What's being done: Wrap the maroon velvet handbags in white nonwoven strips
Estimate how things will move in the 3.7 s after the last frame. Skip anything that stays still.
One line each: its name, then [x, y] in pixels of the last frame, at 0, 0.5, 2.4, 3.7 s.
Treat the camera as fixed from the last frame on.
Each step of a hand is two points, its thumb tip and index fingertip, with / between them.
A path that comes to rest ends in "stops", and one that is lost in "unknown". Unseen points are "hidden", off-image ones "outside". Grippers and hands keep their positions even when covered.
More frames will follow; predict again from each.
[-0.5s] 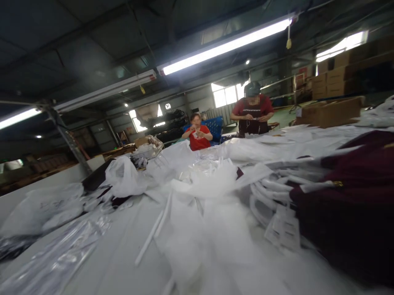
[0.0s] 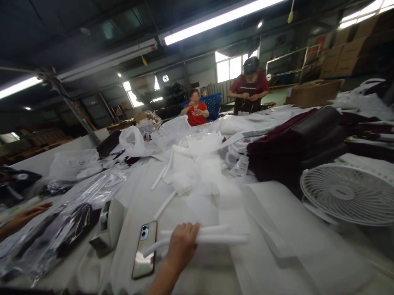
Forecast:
bunch of white foam tubes: [198, 236] [189, 254] [188, 148] [186, 160]
loose heap of white nonwoven strips: [197, 172] [197, 172] hidden [198, 143]
left hand: [190, 240]/[198, 226] [196, 263]/[192, 264] [193, 144]/[190, 145] [188, 159]/[186, 157]

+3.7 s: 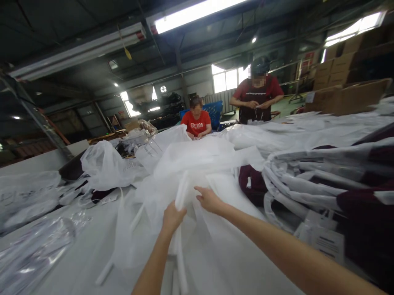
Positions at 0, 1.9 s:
bunch of white foam tubes: [179, 217] [258, 245]
loose heap of white nonwoven strips: [200, 168] [161, 231]

